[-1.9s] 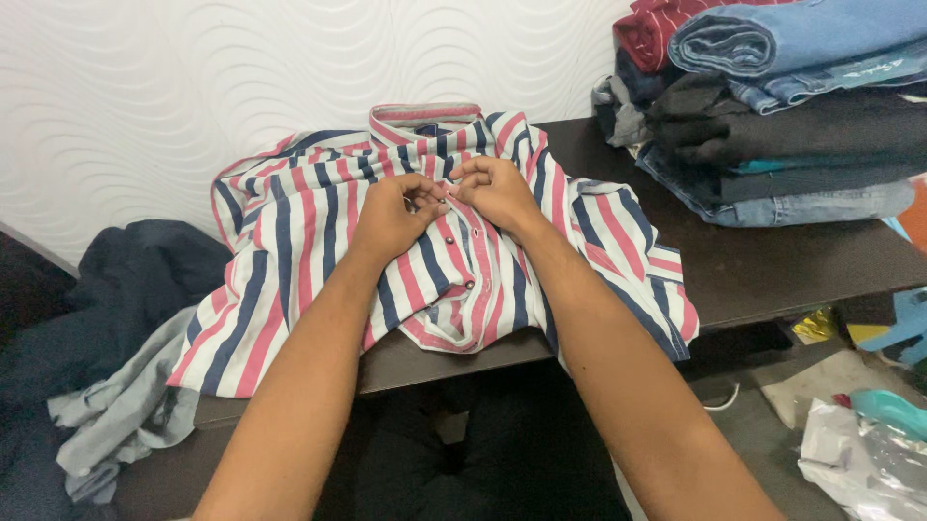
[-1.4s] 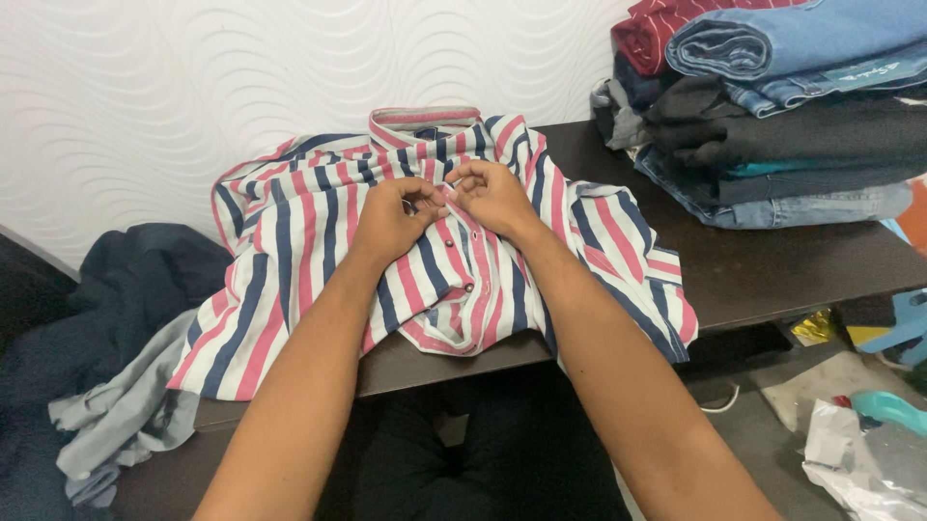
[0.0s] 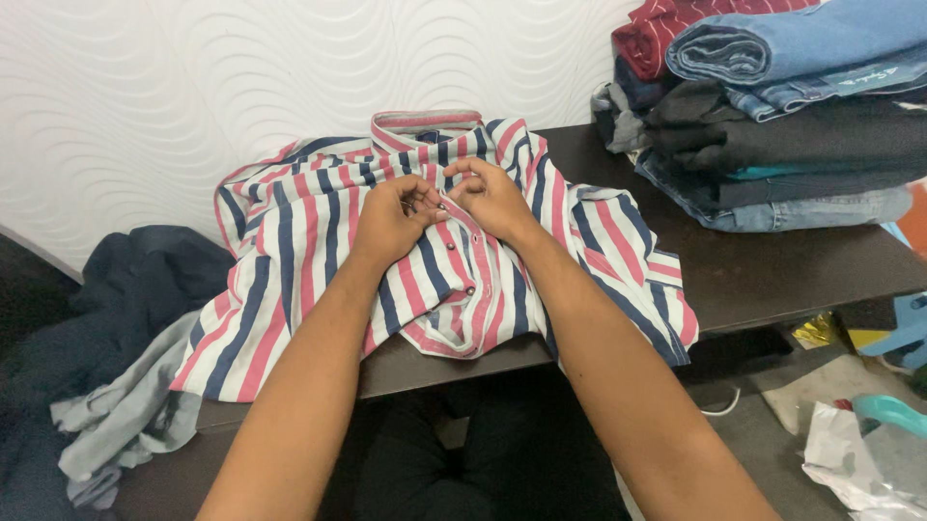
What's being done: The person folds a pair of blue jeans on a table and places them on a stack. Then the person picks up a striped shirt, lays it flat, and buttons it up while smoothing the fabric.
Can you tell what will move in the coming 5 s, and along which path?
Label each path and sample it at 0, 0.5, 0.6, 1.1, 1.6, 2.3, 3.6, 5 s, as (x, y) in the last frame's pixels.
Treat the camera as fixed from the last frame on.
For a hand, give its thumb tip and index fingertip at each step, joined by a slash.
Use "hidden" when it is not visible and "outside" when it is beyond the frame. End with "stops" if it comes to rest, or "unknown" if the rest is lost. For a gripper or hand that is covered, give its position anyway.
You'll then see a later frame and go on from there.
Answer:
pink, navy and white striped shirt: (448, 250) (447, 250) (447, 250) (447, 250) (448, 250) (447, 250) (447, 247) (445, 231)
left hand: (444, 217)/(435, 206) (443, 217)/(437, 206) (442, 215)/(438, 204) (445, 201)/(438, 203) (438, 208)/(435, 203) (438, 205)/(416, 193) (435, 210)/(438, 192) (408, 233)/(404, 223)
right hand: (460, 198)/(449, 178) (460, 208)/(444, 177) (461, 208)/(443, 177) (462, 207)/(440, 181) (454, 214)/(441, 180) (441, 212)/(440, 180) (460, 205)/(440, 184) (452, 262)/(482, 210)

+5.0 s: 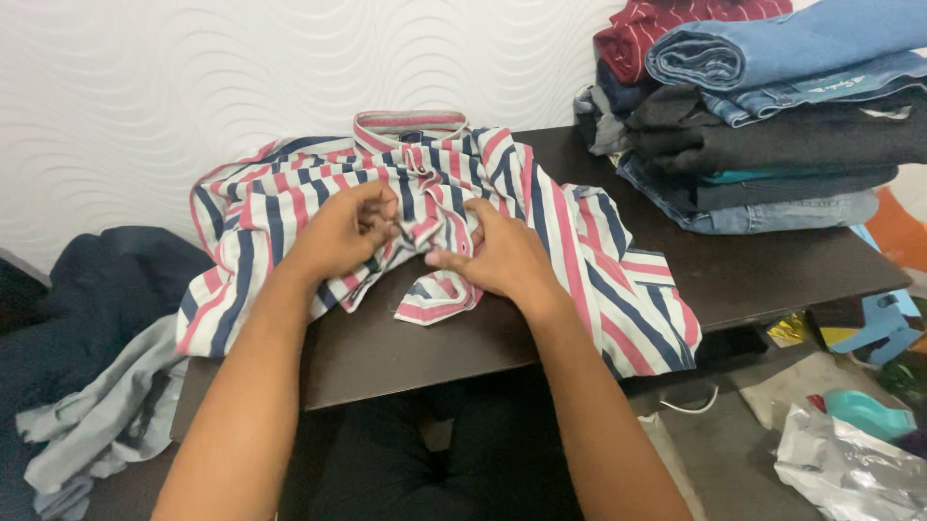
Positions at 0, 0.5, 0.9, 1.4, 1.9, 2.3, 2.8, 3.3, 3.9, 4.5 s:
pink, navy and white striped shirt: (432, 232) (436, 216) (436, 213) (424, 212) (434, 228) (439, 242) (438, 263) (438, 280) (430, 287) (429, 292)
left hand: (395, 234)/(391, 223) (407, 261)/(393, 204) (391, 203)/(383, 185) (377, 178)/(372, 171) (343, 150)/(346, 128) (404, 295)/(405, 273) (424, 375)/(427, 350) (452, 470)/(457, 419) (402, 444)/(414, 416) (430, 517)/(410, 497)
right hand: (439, 263)/(469, 211) (477, 221)/(470, 226) (454, 242)/(459, 232) (442, 246)/(443, 237) (495, 207)/(498, 211) (486, 259)/(493, 260) (483, 402)/(496, 388) (482, 447)/(465, 400) (536, 387)/(517, 347) (508, 362)/(500, 333)

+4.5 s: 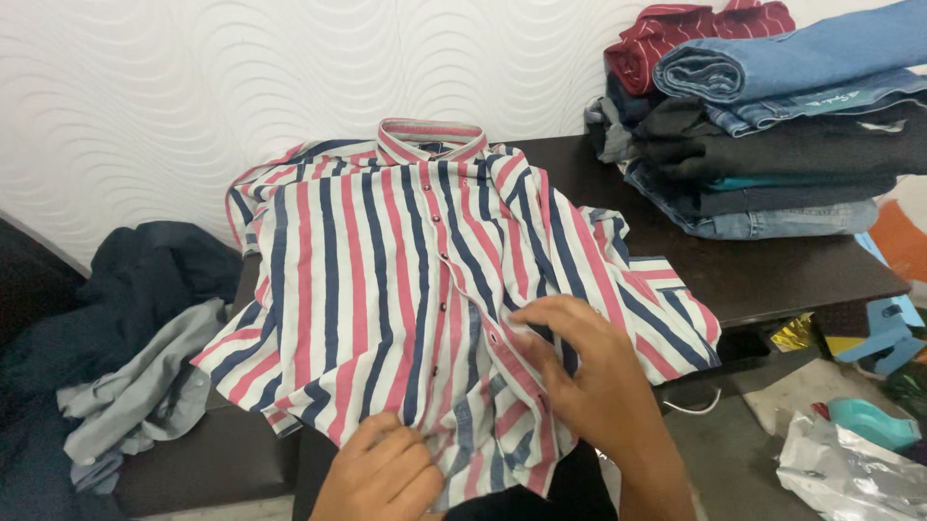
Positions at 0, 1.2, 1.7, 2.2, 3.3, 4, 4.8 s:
pink, navy and white striped shirt: (446, 282) (439, 278) (439, 259) (436, 268) stops
left hand: (442, 497)/(424, 477) (416, 269)/(416, 233) (407, 231)/(411, 205) (424, 236)/(420, 227) (431, 240)/(425, 229) stops
right hand: (521, 350)/(513, 322) (451, 269)/(465, 234) (455, 226)/(463, 201) (434, 240)/(437, 212) (459, 217)/(442, 202) (458, 221)/(439, 205) (454, 225)/(434, 211)

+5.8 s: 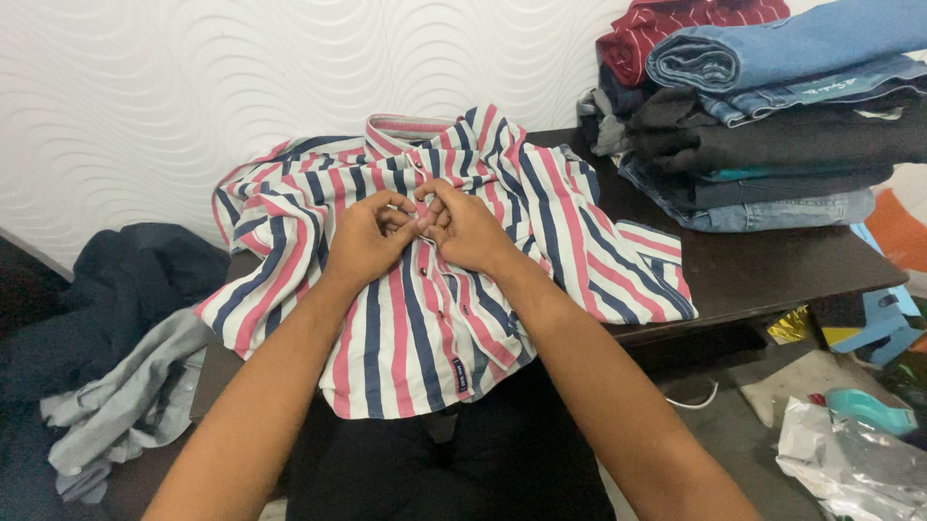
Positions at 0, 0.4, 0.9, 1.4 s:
left hand: (422, 224)/(413, 215) (413, 224)/(404, 211) (419, 221)/(399, 211) (412, 224)/(398, 198)

